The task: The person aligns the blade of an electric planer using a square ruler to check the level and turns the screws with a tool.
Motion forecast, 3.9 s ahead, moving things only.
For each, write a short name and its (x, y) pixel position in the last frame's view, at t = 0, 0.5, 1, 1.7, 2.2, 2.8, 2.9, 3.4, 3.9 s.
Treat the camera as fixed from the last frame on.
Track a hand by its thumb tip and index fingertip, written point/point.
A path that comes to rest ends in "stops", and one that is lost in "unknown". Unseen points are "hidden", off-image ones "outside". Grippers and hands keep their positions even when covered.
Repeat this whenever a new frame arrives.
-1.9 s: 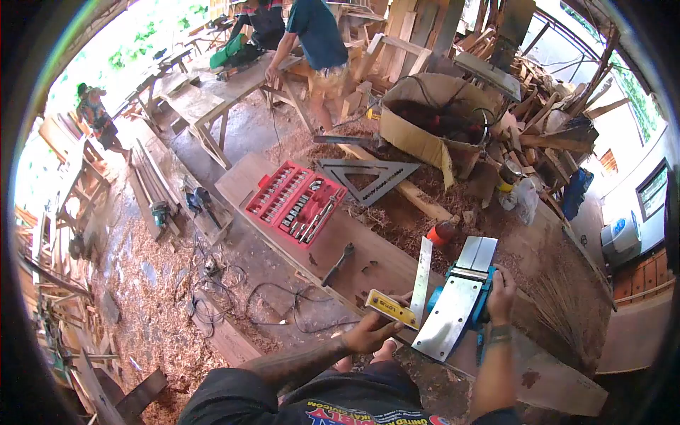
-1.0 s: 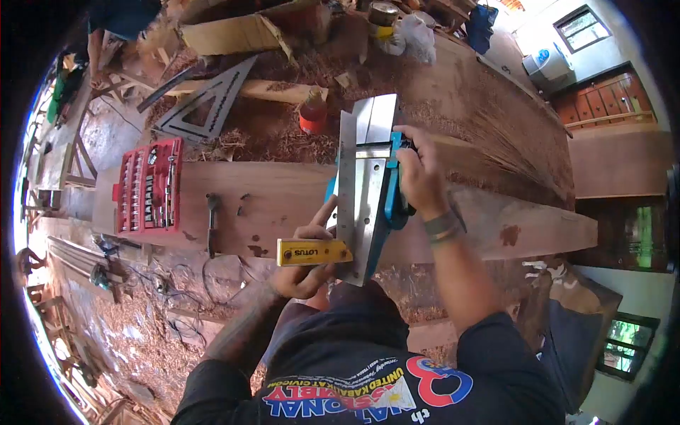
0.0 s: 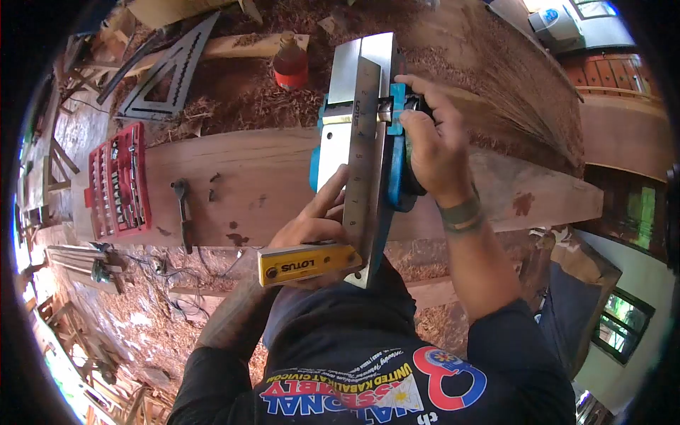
blue electric planer: (363, 151) (362, 149) (361, 150) (362, 151) (362, 157) (359, 154) (355, 147) (369, 137) (372, 134)
left hand: (345, 263)/(349, 247) (349, 264)/(343, 239) (354, 262)/(345, 233) (353, 264)/(344, 235) (352, 261)/(344, 234) (348, 267)/(350, 233) (345, 276)/(354, 238) (350, 280)/(347, 241) (347, 284)/(349, 241)

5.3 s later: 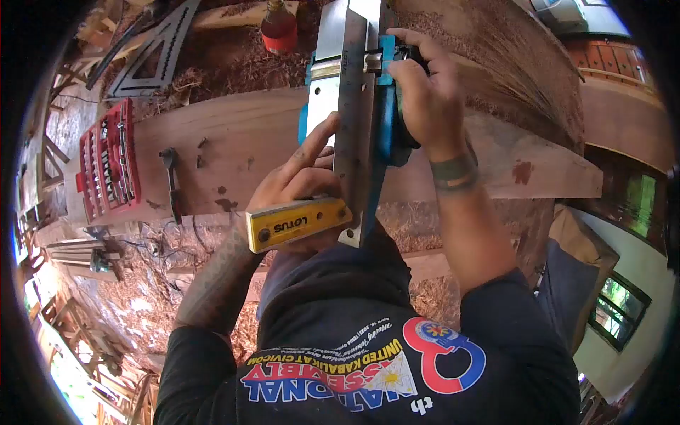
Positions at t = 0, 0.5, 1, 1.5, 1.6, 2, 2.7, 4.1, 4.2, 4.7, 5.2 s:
blue electric planer: (353, 108) (354, 108) (354, 108) (353, 108) (353, 108) (353, 107) (347, 103) (356, 129) (358, 141) (367, 172) (361, 175)
yellow-handled try square: (345, 186) (346, 184) (344, 185) (343, 184) (343, 183) (343, 183) (345, 192) outside outside outside outside
left hand: (339, 204)/(336, 183) (343, 205)/(337, 180) (340, 207)/(335, 182) (340, 205)/(337, 182) (341, 206)/(336, 182) (342, 207)/(336, 181) (339, 231)/(338, 198) (367, 221)/(373, 247) (371, 241)/(378, 268) (410, 285)/(397, 321) (320, 120)/(307, 74)
right hand: (394, 70)/(390, 64) (393, 69)/(389, 60) (393, 64)/(385, 54) (393, 59)/(385, 44) (392, 59)/(386, 42) (396, 56)/(384, 40) (394, 59)/(392, 39) (412, 59)/(426, 76) (404, 61)/(421, 77) (373, 75)/(388, 80) (352, 74)/(373, 73)

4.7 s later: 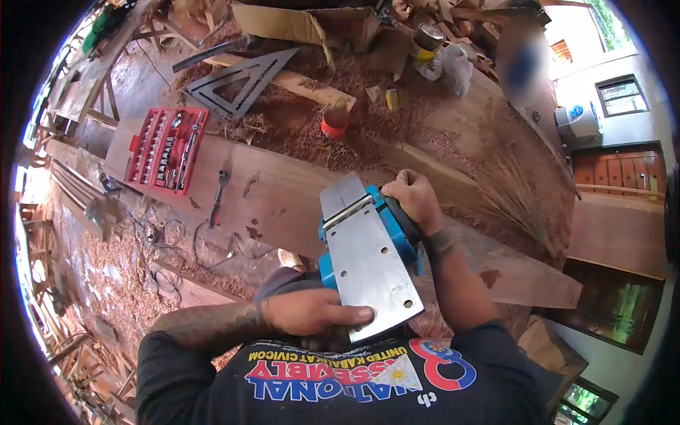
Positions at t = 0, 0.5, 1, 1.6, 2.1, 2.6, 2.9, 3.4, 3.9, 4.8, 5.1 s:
blue electric planer: (363, 246) (359, 249) (368, 257) (373, 254) (374, 253) (375, 254) (373, 255) (374, 255) (374, 255) (335, 252) (335, 252)
yellow-handled try square: (393, 110) (362, 110) (488, 155) (369, 132) (387, 158) (373, 175) (390, 179) (387, 178) (372, 189) (295, 185) (271, 205)
left hand: (370, 310)/(356, 337) (345, 205)/(347, 170) (348, 209)/(356, 178) stops
right hand: (387, 187)/(395, 192) (374, 181)/(388, 184) (428, 155)/(415, 156) (325, 202)/(351, 177) (320, 212)/(347, 188) (315, 217)/(341, 195) (327, 223)/(349, 200) (330, 219)/(344, 201) (321, 228)/(332, 208) (319, 197)/(318, 161) (361, 181)/(365, 150)

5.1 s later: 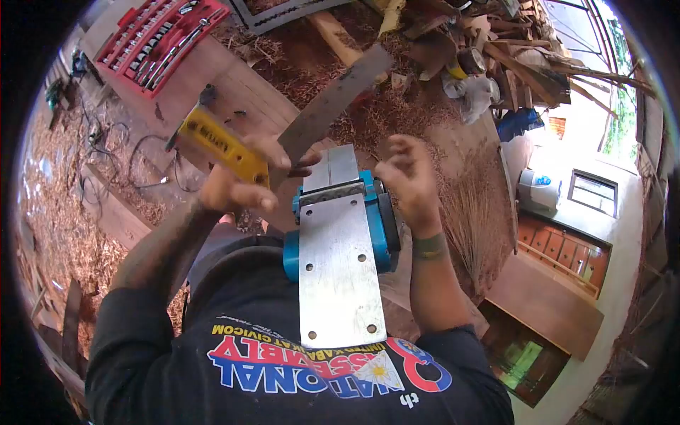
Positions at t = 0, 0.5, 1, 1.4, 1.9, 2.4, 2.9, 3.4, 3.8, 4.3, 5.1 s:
blue electric planer: (338, 240) (362, 210) (354, 212) (356, 220) (381, 220) (386, 218) (380, 214) stops
yellow-handled try square: (278, 157) (298, 197) (311, 245) (313, 268) (323, 268) stops
left hand: (272, 216)/(285, 164) (297, 262)/(307, 206) (299, 297)/(323, 265) (294, 311)/(321, 279) (301, 297)/(331, 276) (304, 289)/(326, 280) (299, 293)/(322, 281) (298, 295)/(321, 279) (299, 291)/(319, 280) stops
right hand: (378, 169)/(394, 139) (397, 198)/(401, 168) (389, 215)/(400, 197) (391, 230)/(397, 208) (403, 218)/(404, 205) (400, 217)/(407, 202) (395, 220)/(406, 200) (396, 219)/(405, 201) stops

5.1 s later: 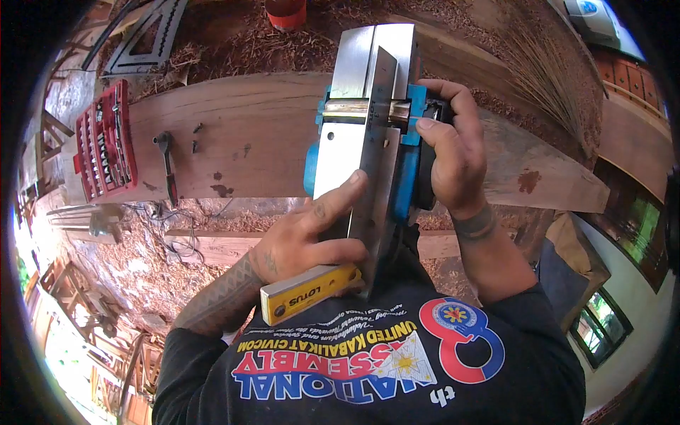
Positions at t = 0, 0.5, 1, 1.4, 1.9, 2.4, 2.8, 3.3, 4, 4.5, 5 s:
right hand: (423, 120)/(423, 89) (423, 118)/(423, 90) (423, 117)/(422, 89) (422, 117)/(422, 89) (426, 120)/(421, 90) (417, 131)/(420, 97) (428, 133)/(419, 88) (429, 131)/(419, 90) (419, 124)/(422, 93) stops

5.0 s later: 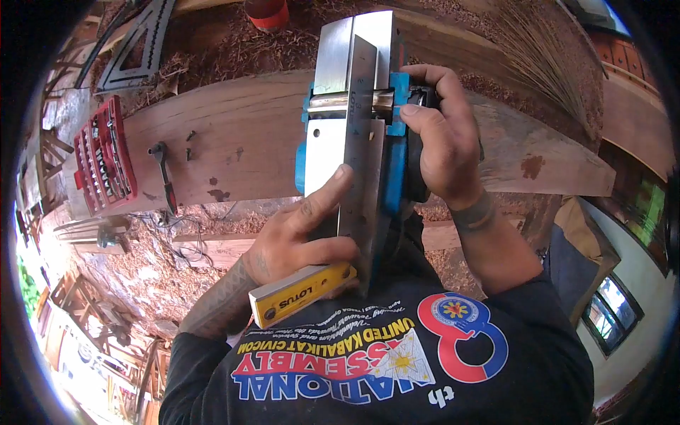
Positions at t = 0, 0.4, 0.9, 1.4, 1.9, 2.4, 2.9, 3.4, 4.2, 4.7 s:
dark-handled screwdriver: hidden hidden hidden hidden (475, 140) (490, 109) (424, 57) (431, 33) (503, 22) (505, 33)
left hand: (343, 275)/(349, 250) (347, 278)/(347, 251) (348, 278)/(350, 248) (347, 279)/(348, 249) (343, 283)/(349, 247) (345, 288)/(351, 261) (350, 286)/(356, 259) (347, 273)/(358, 258) (349, 287)/(355, 258) (346, 290)/(355, 257)
right hand: (406, 111)/(406, 82) (405, 109)/(405, 83) (407, 109)/(406, 83) (405, 109)/(405, 82) (469, 143)/(484, 135) (480, 97)/(496, 97) (392, 79)/(392, 57) (388, 61)/(390, 41) (465, 19)/(469, 4) (452, 39)/(451, 21)

